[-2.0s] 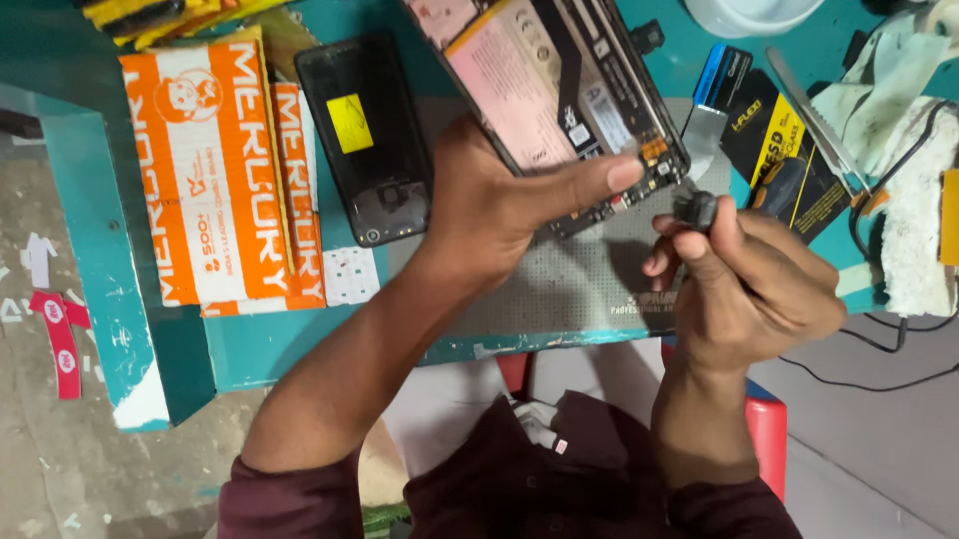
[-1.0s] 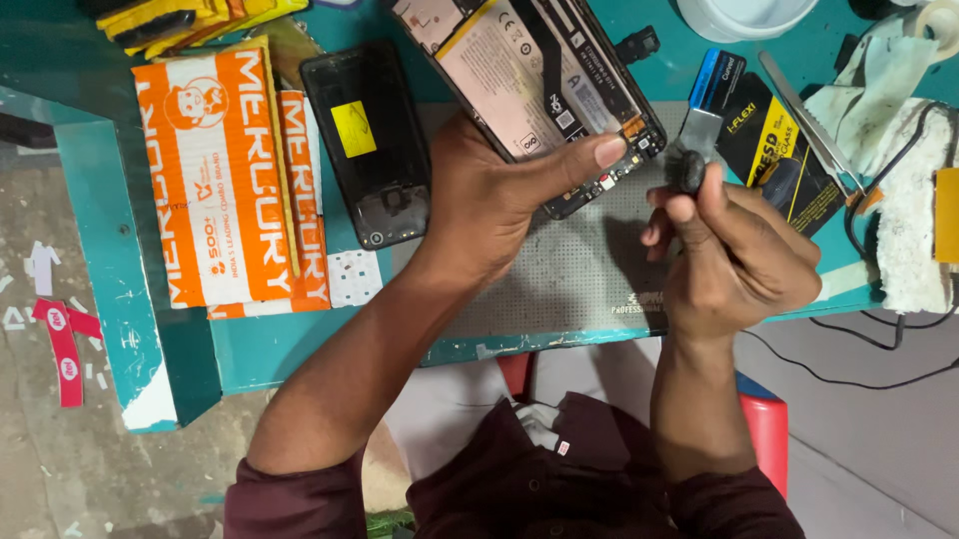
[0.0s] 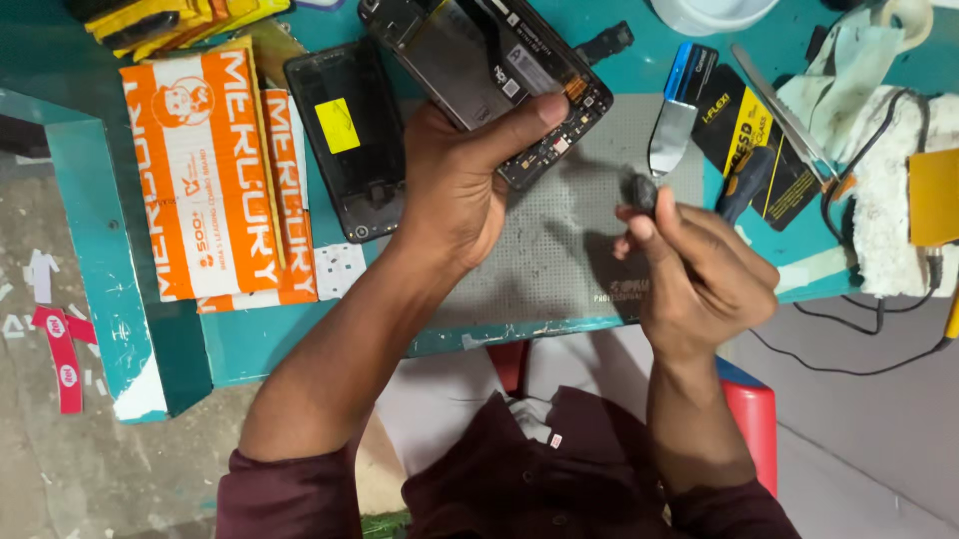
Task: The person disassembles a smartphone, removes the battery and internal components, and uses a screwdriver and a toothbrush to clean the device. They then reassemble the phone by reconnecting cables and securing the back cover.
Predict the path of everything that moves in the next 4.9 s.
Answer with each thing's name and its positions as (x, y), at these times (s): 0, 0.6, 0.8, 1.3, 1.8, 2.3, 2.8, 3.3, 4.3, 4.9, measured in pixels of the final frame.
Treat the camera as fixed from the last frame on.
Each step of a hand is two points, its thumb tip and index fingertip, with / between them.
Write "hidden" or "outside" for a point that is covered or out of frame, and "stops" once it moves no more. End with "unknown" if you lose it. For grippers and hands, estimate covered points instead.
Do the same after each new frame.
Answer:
opened smartphone with exposed battery: (491, 63) (507, 72) (504, 70) (506, 70) (506, 67) (506, 68) (503, 73) (494, 54) (629, 224) (607, 176)
black and green toothbrush: (641, 207) (602, 183) (613, 173) (569, 168) (582, 156) (591, 154) (603, 148) (696, 168) (739, 230) (749, 192)
left hand: (550, 115)/(539, 80) (560, 125)/(567, 101) (562, 126)/(564, 103) (553, 122)/(559, 102) (545, 122)/(548, 96) (554, 119)/(557, 102) (555, 129)/(554, 106) (554, 112)/(547, 76) (627, 257)/(635, 191) (599, 199)/(601, 165)
right hand: (642, 208)/(653, 191) (604, 174)/(613, 158) (617, 163)/(630, 142) (574, 168)/(588, 170) (588, 161)/(598, 165) (595, 163)/(604, 164) (612, 147)/(614, 162) (684, 186)/(727, 129) (659, 213)/(671, 190) (699, 196)/(720, 138)

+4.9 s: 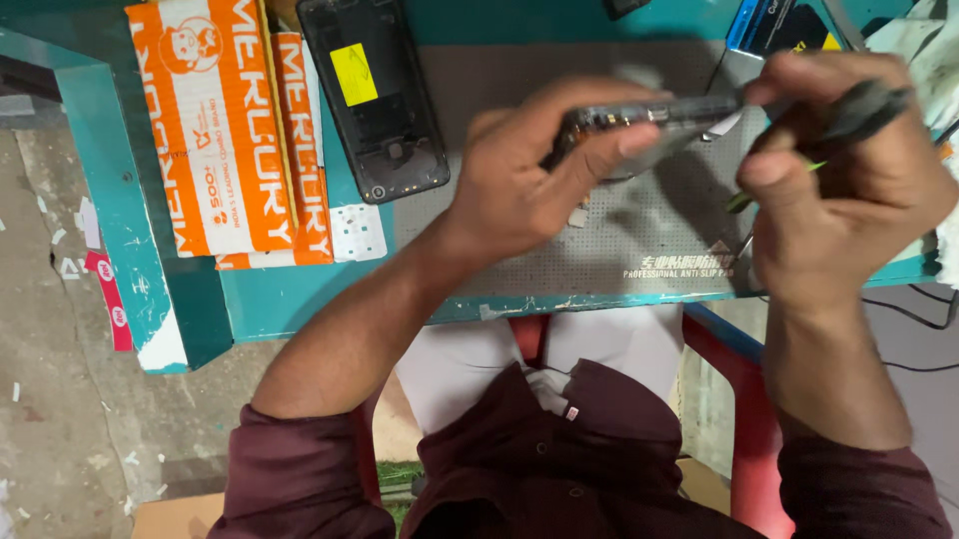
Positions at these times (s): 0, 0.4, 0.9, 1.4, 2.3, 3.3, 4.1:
opened smartphone with exposed battery: (647, 126) (599, 91) (585, 86) (579, 81) (635, 171) (636, 167) (675, 175)
black and green toothbrush: (817, 147) (802, 154) (758, 160) (690, 160) (807, 167) (820, 161) (906, 206)
left hand: (636, 151)/(642, 113) (583, 62)/(591, 30) (565, 44)/(570, 24) (582, 52)/(584, 33) (650, 186)/(664, 144) (648, 182)/(665, 136) (663, 192)/(678, 150)
right hand: (754, 150)/(787, 82) (811, 133)/(783, 102) (750, 167)/(757, 112) (675, 177)/(681, 128) (757, 175)/(752, 141) (696, 171)/(680, 160) (833, 184)/(829, 169)

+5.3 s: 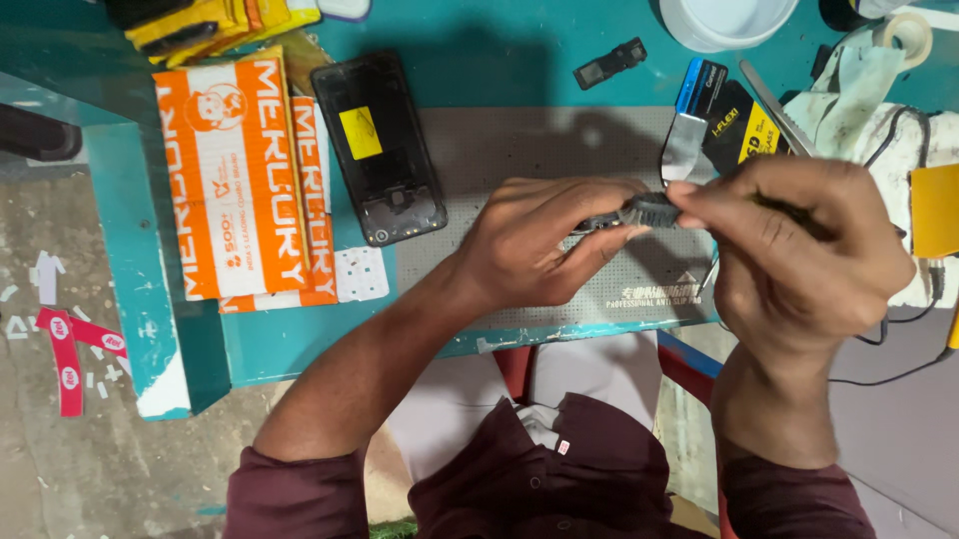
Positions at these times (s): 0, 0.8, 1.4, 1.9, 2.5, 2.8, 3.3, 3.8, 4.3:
opened smartphone with exposed battery: (622, 219) (605, 219) (603, 230) (606, 219) (612, 184) (610, 190) (627, 198) (655, 223) (651, 246)
black and green toothbrush: (757, 210) (786, 233) (773, 261) (789, 254) (755, 181) (690, 235) (717, 229) (731, 218) (712, 267)
left hand: (637, 235)/(634, 199) (633, 230)/(641, 194) (633, 236)/(653, 206) (627, 228)/(645, 200) (623, 195)/(628, 157) (626, 202)/(640, 158) (641, 212)/(652, 174) (660, 238)/(665, 206) (667, 259)/(681, 209)
right hand: (702, 198)/(690, 188) (723, 209)/(700, 201) (709, 232)/(680, 233) (709, 230)/(688, 225) (773, 188)/(792, 166) (692, 223)/(702, 181) (724, 216)/(746, 179) (713, 228)/(743, 192) (699, 262)/(731, 247)

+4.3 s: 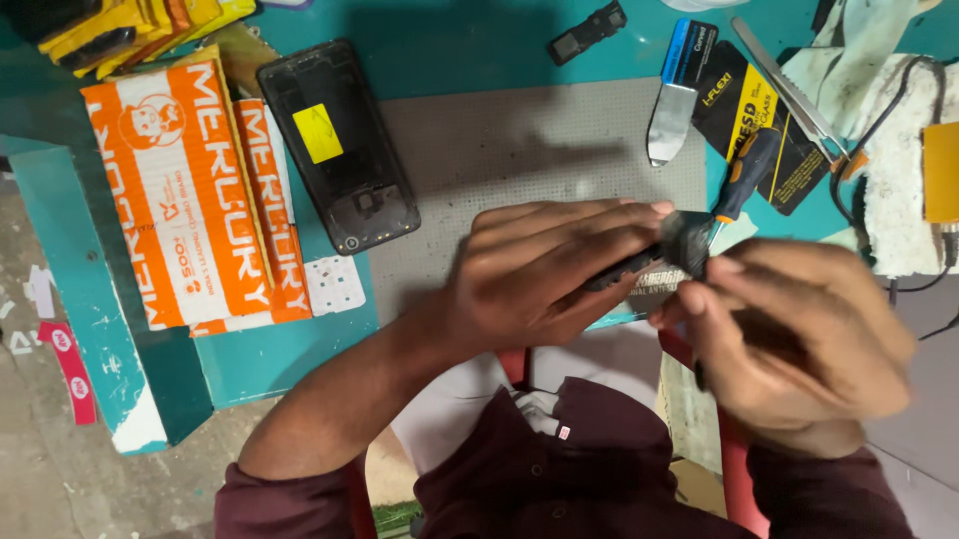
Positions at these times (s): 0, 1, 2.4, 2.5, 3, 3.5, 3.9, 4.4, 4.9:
opened smartphone with exposed battery: (629, 266) (631, 278) (636, 264) (625, 267) (608, 213) (569, 182) (550, 156) (564, 154) (553, 160)
black and green toothbrush: (698, 284) (683, 274) (726, 257) (706, 256) (784, 220) (687, 169) (654, 172) (690, 176) (648, 249)
left hand: (648, 278)/(660, 227) (648, 285)/(647, 240) (630, 272)/(646, 236) (633, 270)/(649, 233) (613, 223)/(624, 192) (585, 187)/(589, 154) (554, 144)/(555, 111) (556, 145)/(561, 98) (545, 127)/(548, 105)
right hand: (685, 278)/(719, 263) (671, 281)/(688, 286) (707, 242)/(734, 248) (689, 264)/(720, 262) (770, 182)/(757, 208) (696, 157)/(702, 164) (659, 177)/(667, 162) (607, 179)/(662, 124) (565, 220)/(619, 169)

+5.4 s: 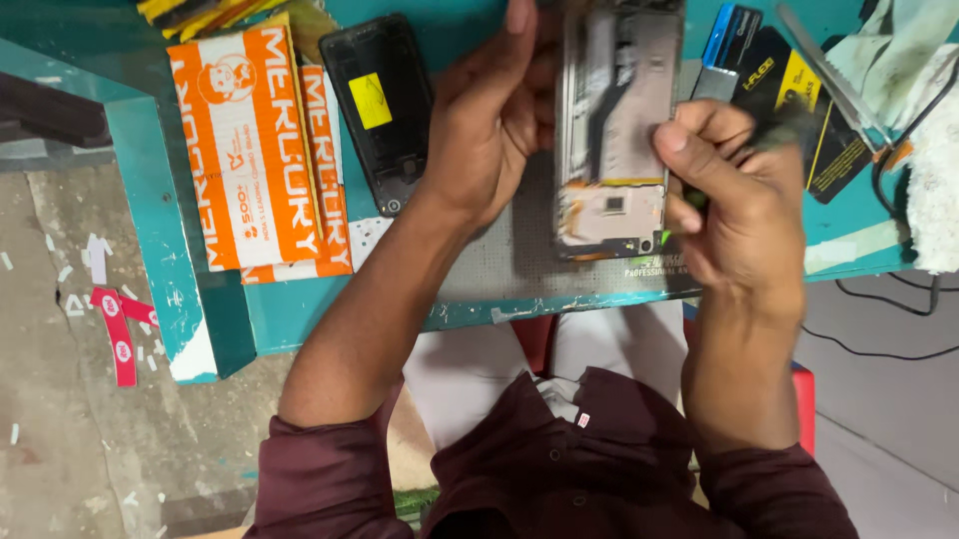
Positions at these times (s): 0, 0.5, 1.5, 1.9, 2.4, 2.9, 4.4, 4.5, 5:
opened smartphone with exposed battery: (617, 127) (656, 74) (676, 113) (660, 76) (609, 78) (586, 73) (589, 73) (590, 80) (598, 90)
black and green toothbrush: (727, 168) (680, 212) (754, 252) (713, 261) (733, 235) (763, 198) (710, 177) (711, 176) (712, 189)
left hand: (510, 24)/(587, 39) (544, 79)/(598, 79) (594, 120)/(609, 100) (605, 139)/(626, 99) (619, 118)/(602, 79) (601, 99)/(584, 61) (611, 109)/(607, 91) (618, 106)/(610, 105) (623, 124)/(623, 124)
right hand: (671, 133)/(667, 149) (691, 128)/(676, 159) (749, 176)/(741, 188) (690, 188)/(692, 181) (676, 187)/(698, 145) (753, 210)/(774, 142) (660, 184)/(668, 171) (646, 177)/(644, 162) (650, 193)/(649, 183)

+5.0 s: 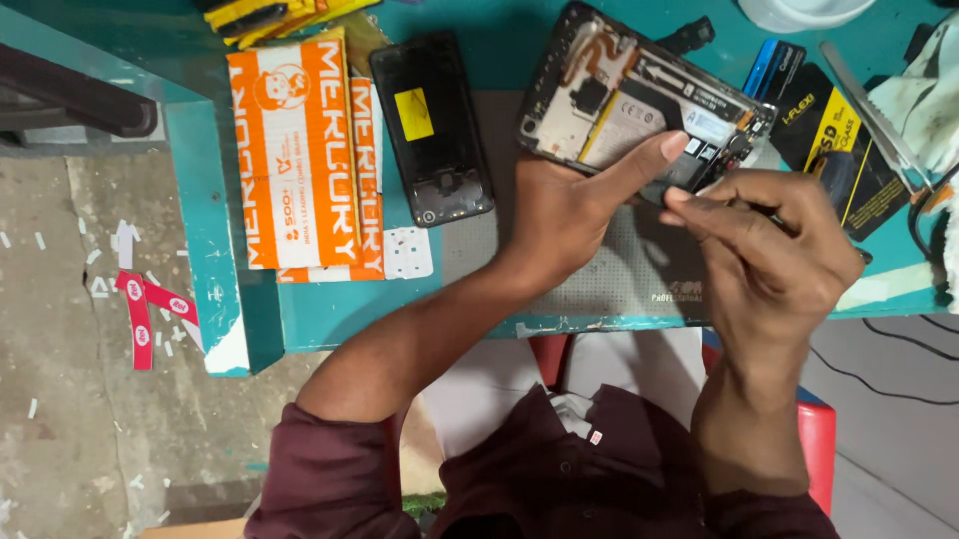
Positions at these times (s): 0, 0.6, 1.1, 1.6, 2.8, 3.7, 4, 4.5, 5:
opened smartphone with exposed battery: (647, 108) (688, 179) (681, 235) (678, 243) (643, 146) (619, 147) (611, 145) (609, 139) (601, 128)
black and green toothbrush: (757, 217) (810, 190) (829, 170) (876, 97) (783, 254) (818, 180) (824, 164) (815, 158) (792, 192)
left hand: (672, 145)/(668, 144) (714, 207)/(702, 201) (722, 225)/(699, 235) (712, 229)/(698, 232) (683, 154)/(673, 127) (645, 141)/(642, 122) (640, 137)/(636, 123) (638, 133)/(633, 120) (631, 117)/(622, 101)
right hand: (689, 214)/(691, 206) (753, 195)/(777, 182) (744, 182)/(746, 165) (775, 131)/(759, 128) (758, 254)/(785, 236) (672, 208)/(667, 219) (697, 183)/(675, 203) (669, 193)/(668, 197) (726, 196)/(695, 214)

